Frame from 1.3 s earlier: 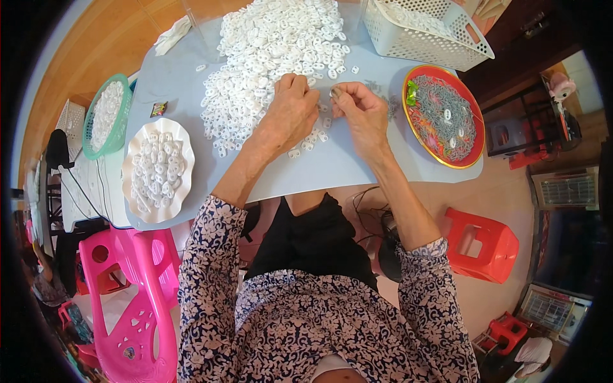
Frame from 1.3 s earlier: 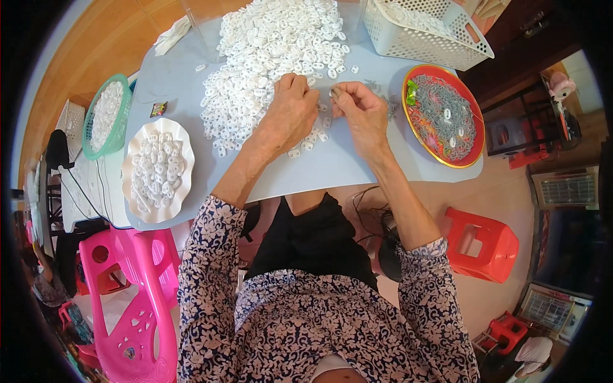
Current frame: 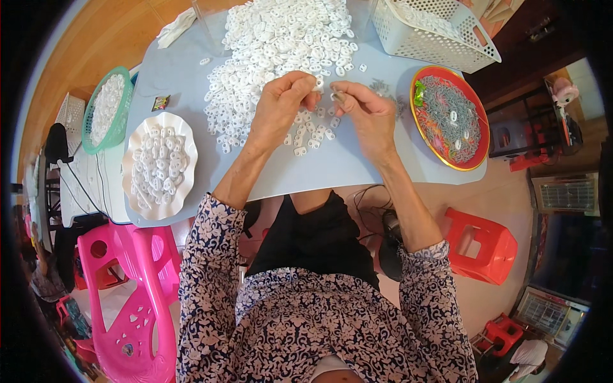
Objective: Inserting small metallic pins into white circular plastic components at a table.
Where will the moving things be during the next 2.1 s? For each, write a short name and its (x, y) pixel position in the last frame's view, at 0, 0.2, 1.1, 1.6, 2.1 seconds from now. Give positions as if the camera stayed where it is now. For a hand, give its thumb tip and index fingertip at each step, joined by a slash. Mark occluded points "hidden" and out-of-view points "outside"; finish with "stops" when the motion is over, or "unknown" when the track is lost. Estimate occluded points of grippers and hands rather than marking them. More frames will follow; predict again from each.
white oval plastic component: (318, 83) (320, 83) (333, 88) (333, 87) (330, 95)
small bunch of metal pins: (336, 97) (332, 98) (337, 97) (336, 98) (324, 107)
left hand: (310, 79)/(319, 87) (312, 78)/(320, 91) (324, 85)/(329, 94) (324, 86)/(328, 96) (322, 88)/(326, 99)
right hand: (342, 95)/(335, 88) (335, 101)/(332, 87) (338, 98)/(335, 81) (339, 97)/(338, 79) (326, 106)/(328, 83)

